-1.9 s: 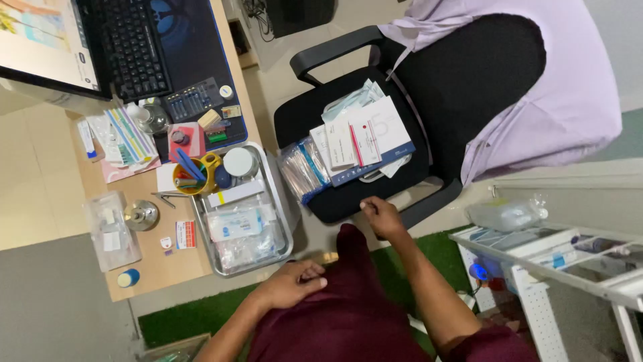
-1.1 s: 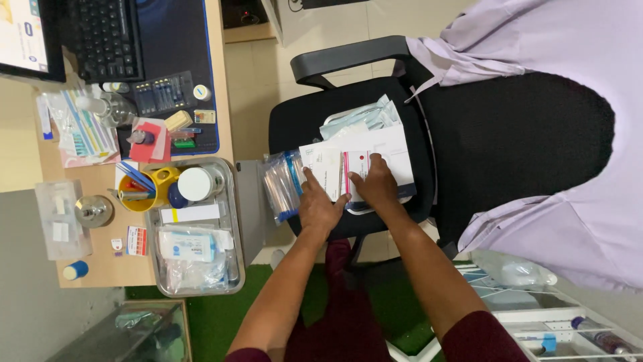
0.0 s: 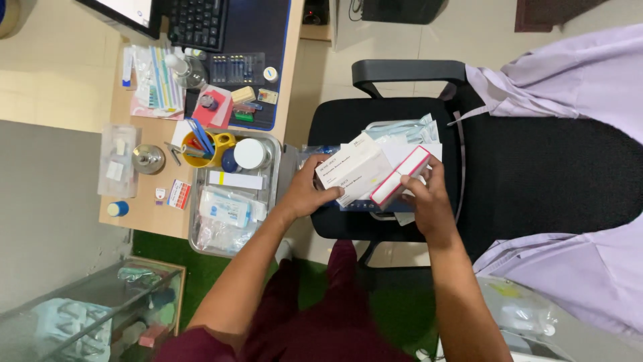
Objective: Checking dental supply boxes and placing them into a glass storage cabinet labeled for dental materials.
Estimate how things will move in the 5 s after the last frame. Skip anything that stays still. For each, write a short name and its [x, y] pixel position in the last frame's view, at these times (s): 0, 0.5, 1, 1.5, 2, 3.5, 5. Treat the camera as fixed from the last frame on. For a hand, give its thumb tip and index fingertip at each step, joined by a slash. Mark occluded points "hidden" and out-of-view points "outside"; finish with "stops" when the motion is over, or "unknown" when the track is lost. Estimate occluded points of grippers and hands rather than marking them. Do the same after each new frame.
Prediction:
white dental needle box: [353, 169] [251, 204] [115, 233] [70, 243] [173, 270] [161, 259] [161, 259]
white medicine box with red stripe: [401, 176] [348, 222] [159, 261] [92, 265] [218, 219] [186, 222] [186, 222]
white and blue EsCom 250 box: [398, 161] [398, 161] [398, 161] [398, 161] [398, 161] [398, 161] [339, 179]
left hand: [340, 192]/[331, 159] [228, 224]/[225, 181] [86, 227]/[109, 194] [52, 230]/[85, 197] [183, 276]/[194, 238] [211, 255]/[192, 203] [254, 241]/[248, 204]
right hand: [408, 178]/[420, 155] [386, 209]/[373, 178] [250, 243]/[260, 190] [210, 239]/[227, 187] [277, 210]/[292, 196] [314, 206]/[319, 202] [402, 235]/[389, 220]

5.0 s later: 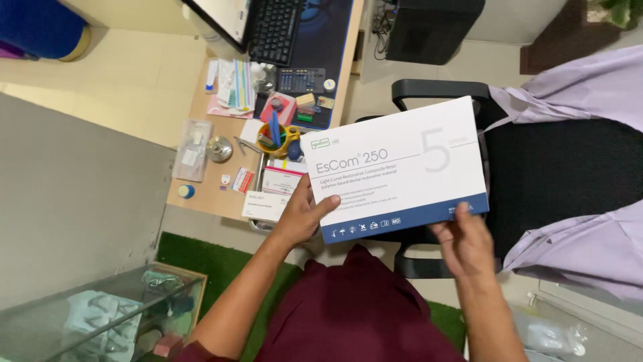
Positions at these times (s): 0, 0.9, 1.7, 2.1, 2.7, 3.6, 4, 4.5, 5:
white and blue EsCom 250 box: [395, 169] [321, 183] [319, 179] [310, 181] [302, 191] [270, 187] [266, 187] [264, 175] [257, 138]
left hand: [337, 199]/[329, 173] [205, 203]/[236, 186] [199, 200]/[228, 180] [194, 202]/[227, 183] [192, 208]/[225, 194] [230, 204]/[259, 180] [220, 197]/[246, 172] [231, 179]/[253, 154] [219, 158]/[239, 129]
right hand: [464, 203]/[449, 195] [381, 213]/[379, 194] [378, 210]/[378, 190] [381, 211]/[376, 190] [389, 207]/[372, 198] [337, 203]/[334, 182] [325, 212]/[338, 191] [286, 244]/[261, 218] [263, 215]/[234, 194]

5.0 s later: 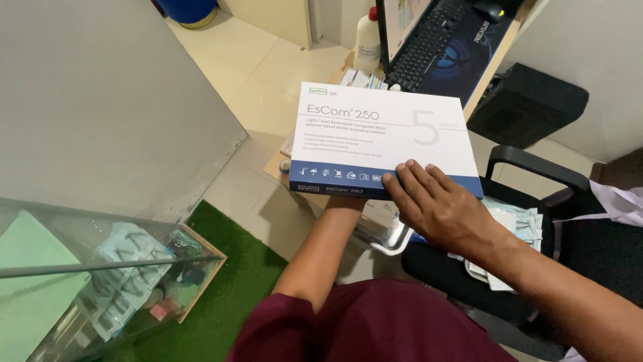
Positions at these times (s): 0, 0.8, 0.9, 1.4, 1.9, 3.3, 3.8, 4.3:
white and blue EsCom 250 box: [383, 143] [404, 121] [406, 119] [409, 123] [417, 119] [421, 148] [417, 167] [413, 186]
black shade guide card: hidden hidden hidden hidden hidden [397, 105] [390, 132] [388, 154]
black and white composite syringe: hidden hidden hidden hidden hidden [401, 129] [387, 154] [387, 181]
left hand: [350, 145]/[372, 129] [378, 177]/[389, 140] [377, 174]/[389, 140] [408, 171]/[405, 151] [386, 161]/[398, 141] [399, 182]/[404, 178] [387, 199]/[394, 187] [387, 231]/[390, 204]
right hand: [401, 204]/[390, 176] [413, 181]/[401, 143] [412, 183]/[400, 144] [406, 183]/[390, 154] [411, 185]/[393, 159] [504, 92]/[479, 66] [574, 7]/outside unknown

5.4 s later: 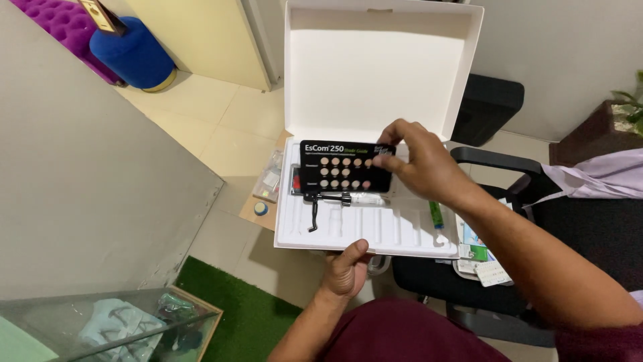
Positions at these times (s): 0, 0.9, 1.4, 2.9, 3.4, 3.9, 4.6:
white and blue EsCom 250 box: [369, 191] [368, 191] [364, 191] [351, 181] [346, 179] [353, 180] [377, 188]
black shade guide card: [347, 167] [365, 176] [365, 171] [353, 165] [348, 164] [356, 166] [376, 176]
black and white composite syringe: [345, 199] [347, 198] [344, 196] [401, 180] [395, 179] [403, 184] [425, 188]
left hand: [363, 244]/[358, 216] [363, 243]/[359, 215] [363, 241]/[357, 216] [352, 229]/[350, 205] [348, 230]/[341, 202] [352, 234]/[351, 209] [301, 207]/[302, 186]
right hand: [373, 169]/[382, 148] [383, 175]/[382, 155] [358, 209]/[353, 194] [416, 186]/[424, 176] [424, 201]/[434, 173] [423, 194]/[430, 173] [443, 197]/[439, 174]

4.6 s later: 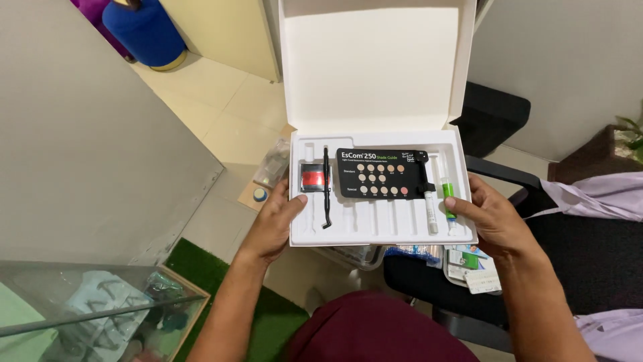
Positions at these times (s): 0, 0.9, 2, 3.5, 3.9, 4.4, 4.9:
white and blue EsCom 250 box: [380, 186] [366, 194] [375, 228] [379, 254] [379, 253] [393, 245] [386, 265]
black shade guide card: [381, 174] [369, 183] [378, 216] [382, 240] [382, 245] hidden hidden
black and white composite syringe: [428, 191] [416, 201] [423, 238] [430, 262] [428, 267] [432, 300] hidden
left hand: [302, 197]/[305, 176] [300, 200]/[302, 172] [292, 190]/[292, 162] [283, 186]/[307, 172] [290, 189]/[312, 173] [297, 191]/[303, 179] [303, 231]/[302, 193]
right hand: [445, 202]/[443, 180] [435, 211]/[438, 184] [456, 178]/[453, 158] [468, 197]/[453, 182] [480, 198]/[448, 199] [463, 204]/[453, 195] [461, 238]/[453, 210]

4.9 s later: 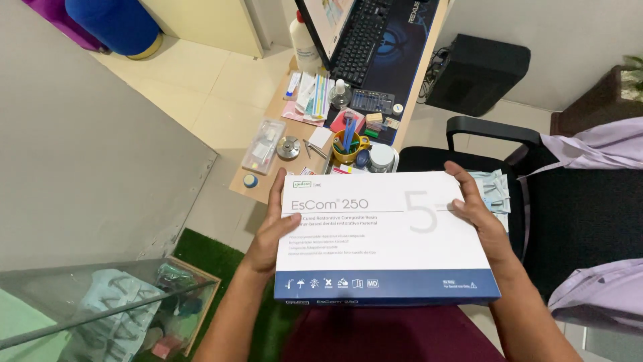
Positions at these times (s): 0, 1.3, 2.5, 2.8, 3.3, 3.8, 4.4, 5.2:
white and blue EsCom 250 box: [382, 236] [318, 183] outside outside outside outside outside outside
left hand: [293, 212]/[288, 173] [267, 252]/[249, 216] outside outside outside outside outside outside
right hand: [456, 201]/[446, 173] [384, 173]/[374, 134] outside/[162, 361] outside/[105, 341] [7, 338]/[65, 308] outside outside unknown

